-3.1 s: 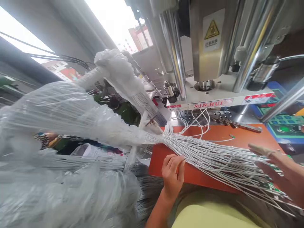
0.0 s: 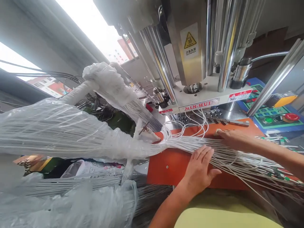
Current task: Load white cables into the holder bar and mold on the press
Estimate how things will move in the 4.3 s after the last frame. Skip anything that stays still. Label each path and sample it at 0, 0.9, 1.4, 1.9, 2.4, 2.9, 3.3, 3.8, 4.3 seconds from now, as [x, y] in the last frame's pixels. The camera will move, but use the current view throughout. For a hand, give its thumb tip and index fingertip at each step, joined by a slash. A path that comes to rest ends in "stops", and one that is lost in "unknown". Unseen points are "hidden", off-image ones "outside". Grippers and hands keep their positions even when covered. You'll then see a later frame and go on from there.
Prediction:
small bunch of green-tipped white cables: hidden hidden hidden hidden [232, 148] [226, 148] [234, 149] [230, 145] [213, 136]
left hand: [216, 170]/[212, 151] [226, 155]/[217, 140] unknown
right hand: [222, 139]/[218, 139] [217, 135]/[210, 131] unknown

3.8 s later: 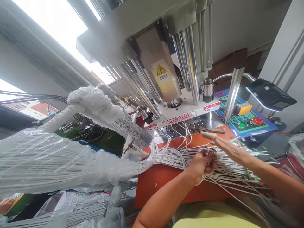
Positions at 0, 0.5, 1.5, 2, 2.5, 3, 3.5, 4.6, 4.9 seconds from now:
metal holder bar: [209, 130] [208, 134] [207, 142] [208, 142] [208, 142] [208, 142] [208, 142] stops
small bunch of green-tipped white cables: [208, 155] [195, 147] [205, 153] [202, 151] [196, 147] [197, 147] [201, 153] [198, 150] [198, 152]
left hand: [217, 153]/[215, 158] [202, 146]/[202, 146] [207, 154]/[209, 152] [208, 150]/[208, 148] [202, 143]/[200, 142] [197, 141]/[197, 141] [205, 147]/[206, 148] [198, 135]/[197, 135] [196, 142]/[198, 142]

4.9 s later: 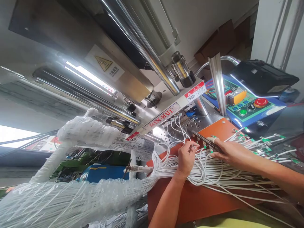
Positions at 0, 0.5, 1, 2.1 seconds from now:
left hand: [195, 146]/[198, 146] [195, 146]/[199, 145] [196, 144]/[199, 143] [200, 140]/[203, 140]
right hand: [213, 152]/[209, 141] [213, 152]/[209, 141] [212, 153]/[209, 143] [212, 152]/[212, 147]

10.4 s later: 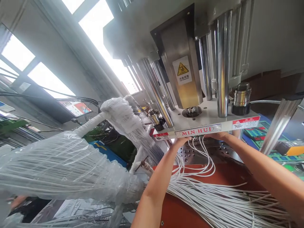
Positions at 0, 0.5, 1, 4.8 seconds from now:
small bunch of green-tipped white cables: [200, 146] [200, 148] [199, 147] [206, 160]
left hand: [191, 138]/[188, 136] [189, 137]/[190, 136] [184, 144]/[192, 138] [217, 188]/[217, 184]

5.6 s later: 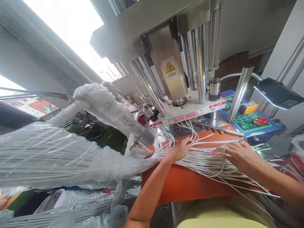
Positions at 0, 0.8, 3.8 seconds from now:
small bunch of green-tipped white cables: [203, 140] [194, 143] [220, 152]
left hand: [192, 145]/[194, 145] [192, 147]/[195, 140] [225, 157]/[228, 165]
right hand: [224, 154]/[222, 152] [205, 153]/[203, 152] [237, 139]/[222, 129]

